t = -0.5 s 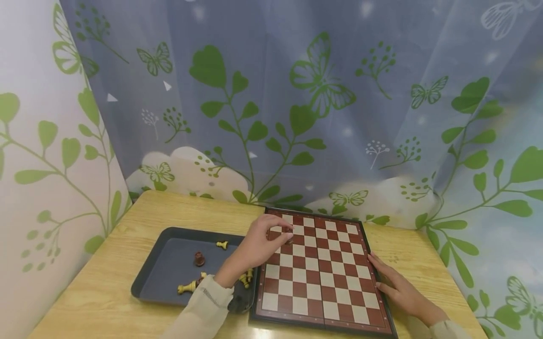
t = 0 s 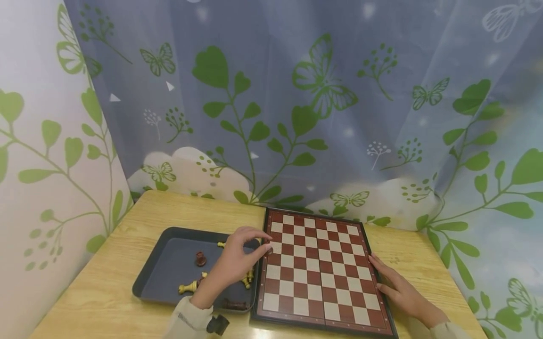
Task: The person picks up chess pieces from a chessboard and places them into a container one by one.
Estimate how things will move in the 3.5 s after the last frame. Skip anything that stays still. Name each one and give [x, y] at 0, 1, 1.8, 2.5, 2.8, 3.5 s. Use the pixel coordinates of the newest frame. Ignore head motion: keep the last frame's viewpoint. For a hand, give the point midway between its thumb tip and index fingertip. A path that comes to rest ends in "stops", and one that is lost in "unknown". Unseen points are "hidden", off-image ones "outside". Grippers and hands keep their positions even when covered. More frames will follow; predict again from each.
dark brown chess piece: [267, 242] [233, 259] [228, 264] [230, 271] [231, 271] [234, 262]
left hand: [273, 239] [241, 255] [236, 260] [239, 267] stops

